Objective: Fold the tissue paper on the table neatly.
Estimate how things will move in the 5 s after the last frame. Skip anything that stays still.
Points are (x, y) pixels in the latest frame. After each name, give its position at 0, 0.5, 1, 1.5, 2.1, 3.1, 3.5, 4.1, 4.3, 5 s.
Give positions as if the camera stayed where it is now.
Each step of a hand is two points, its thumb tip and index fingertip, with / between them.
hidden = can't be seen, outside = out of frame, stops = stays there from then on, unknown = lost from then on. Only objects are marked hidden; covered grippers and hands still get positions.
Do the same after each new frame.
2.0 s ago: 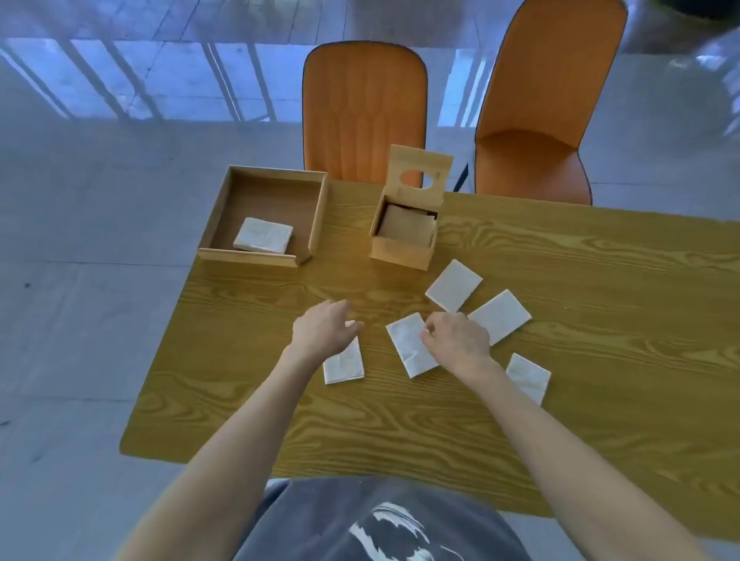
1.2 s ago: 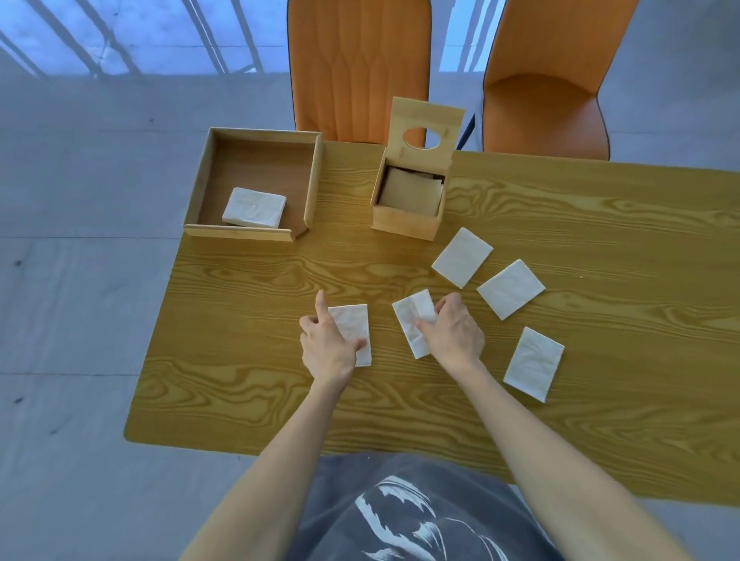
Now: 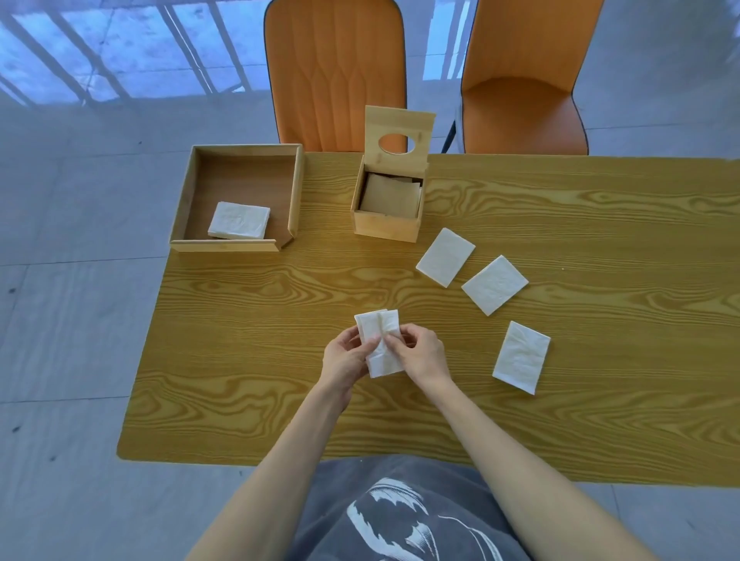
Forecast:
white folded tissue: (372, 342) (422, 351) (439, 360) (424, 360) (421, 361) (421, 351) (425, 351) (422, 351) (423, 351) (415, 348)
white folded tissue: (521, 357) (521, 357) (521, 355) (489, 349) (425, 359) hidden hidden hidden hidden hidden
white folded tissue: (495, 285) (495, 285) (495, 285) (495, 285) (495, 285) (480, 325) (486, 339) (477, 334) (468, 330) (416, 349)
left hand: (382, 337)/(374, 329) (415, 344)/(411, 336) (428, 349)/(429, 342) (415, 355)/(412, 344) (406, 346)/(413, 348) (413, 341)/(411, 333) (415, 342)/(415, 333) (412, 342)/(411, 334) stops
right hand: (387, 335)/(389, 339) (500, 337)/(496, 339) (516, 355)/(538, 360) (500, 350)/(507, 346) (430, 358)/(433, 353) (479, 329)/(505, 310) (481, 340)/(510, 334) (490, 324)/(485, 333) (479, 315)/(474, 318) (421, 332)/(429, 332)

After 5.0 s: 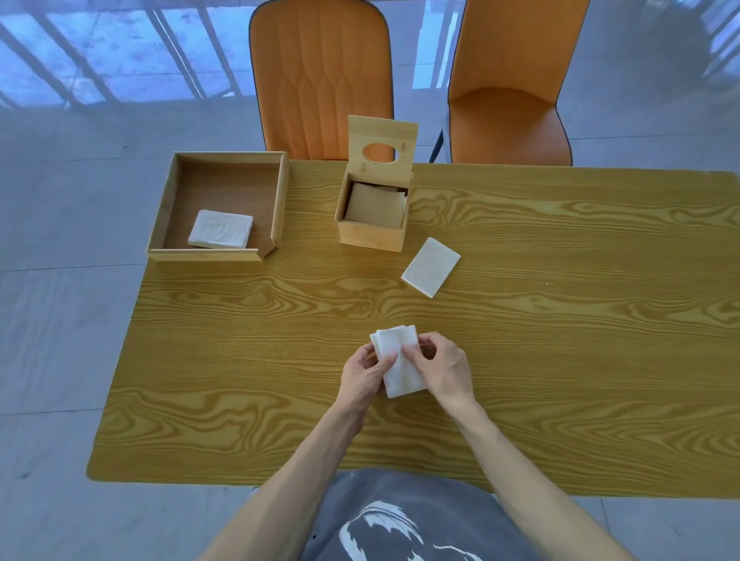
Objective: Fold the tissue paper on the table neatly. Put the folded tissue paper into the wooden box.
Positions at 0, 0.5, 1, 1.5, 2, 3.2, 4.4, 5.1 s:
white folded tissue: (399, 361) (378, 338) (375, 329) (381, 341) (382, 356) (379, 323) (375, 318) (374, 202)
white folded tissue: (431, 267) (430, 263) (431, 267) (434, 278) (429, 314) (382, 323) hidden hidden
left hand: (395, 350)/(393, 346) (371, 331)/(364, 322) (368, 321)/(361, 313) (371, 335)/(364, 326) (370, 352)/(369, 345) (374, 330)/(370, 316) (354, 322)/(353, 312) (348, 179)/(345, 184)
right hand: (406, 344)/(414, 343) (415, 279)/(424, 268) (430, 268)/(459, 277) (440, 283)/(446, 282) (443, 315)/(441, 310) (388, 338)/(391, 337) (391, 323)/(391, 313) (396, 184)/(400, 189)

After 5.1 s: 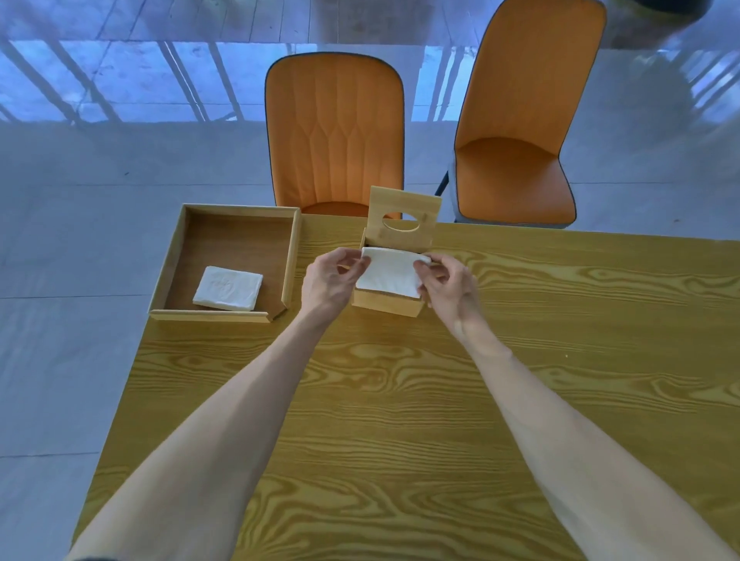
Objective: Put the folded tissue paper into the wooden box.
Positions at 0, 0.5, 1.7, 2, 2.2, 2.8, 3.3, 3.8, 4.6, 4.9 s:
stack of white tissues: (228, 289) (228, 289) (228, 289) (222, 286) (224, 289) (211, 280) (211, 287) (253, 265) (383, 257) (385, 255)
left hand: (369, 253)/(364, 254) (367, 254)/(355, 246) (192, 269)/(180, 263) (199, 272)/(187, 268) (206, 284)/(191, 275) (202, 297)/(200, 277) (201, 299)/(206, 290) (249, 266)/(249, 260) (364, 242)/(362, 243) (366, 243)/(364, 243)
right hand: (418, 259)/(421, 260) (414, 262)/(426, 256) (253, 283)/(255, 288) (249, 287)/(240, 288) (250, 290)/(268, 281) (228, 290)/(236, 271) (238, 293)/(237, 285) (288, 268)/(298, 258) (420, 249)/(425, 254) (418, 254)/(423, 257)

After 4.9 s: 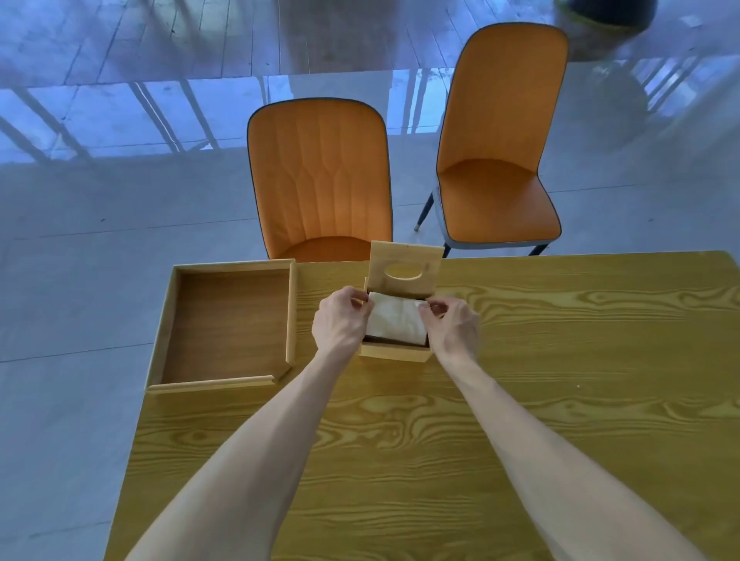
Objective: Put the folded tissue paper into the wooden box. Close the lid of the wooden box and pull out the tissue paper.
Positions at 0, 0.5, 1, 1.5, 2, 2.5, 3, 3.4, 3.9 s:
wooden box lid with oval hole: (405, 270) (404, 269) (402, 287) (401, 298) (400, 310) stops
left hand: (370, 297)/(367, 295) (374, 301)/(369, 271) (356, 288)/(369, 282) (376, 288)/(364, 286) (373, 315)/(365, 302) (375, 325)/(361, 306) (378, 324)/(360, 304) stops
right hand: (423, 301)/(428, 303) (420, 305)/(436, 278) (445, 295)/(432, 289) (429, 292)/(429, 296) (428, 316)/(433, 310) (424, 324)/(438, 313) (421, 318)/(432, 303) (390, 310)/(392, 305) (392, 313)/(396, 309)

